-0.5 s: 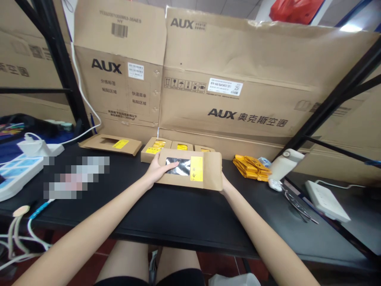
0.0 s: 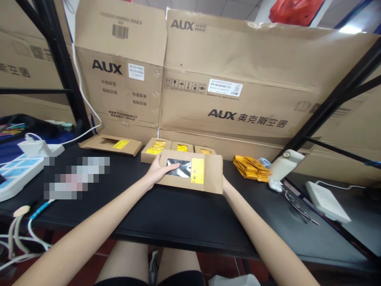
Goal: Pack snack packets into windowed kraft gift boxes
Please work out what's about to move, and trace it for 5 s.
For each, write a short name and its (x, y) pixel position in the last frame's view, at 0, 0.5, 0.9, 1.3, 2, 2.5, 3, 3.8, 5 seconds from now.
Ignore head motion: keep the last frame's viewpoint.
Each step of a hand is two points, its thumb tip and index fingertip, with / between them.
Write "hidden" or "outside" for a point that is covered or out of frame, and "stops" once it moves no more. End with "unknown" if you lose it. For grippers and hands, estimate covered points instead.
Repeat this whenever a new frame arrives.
windowed kraft box with yellow label: (186, 171) (187, 170) (185, 168) (184, 163) (178, 154) (188, 157) (199, 163) (199, 177) (193, 182)
left hand: (178, 164)/(170, 153) (178, 164)/(170, 151) (177, 163)/(169, 152) (175, 160)/(166, 151) (169, 153)/(163, 148) (176, 159)/(174, 153) (182, 172)/(182, 167) (186, 189)/(191, 182) (182, 170)/(181, 159)

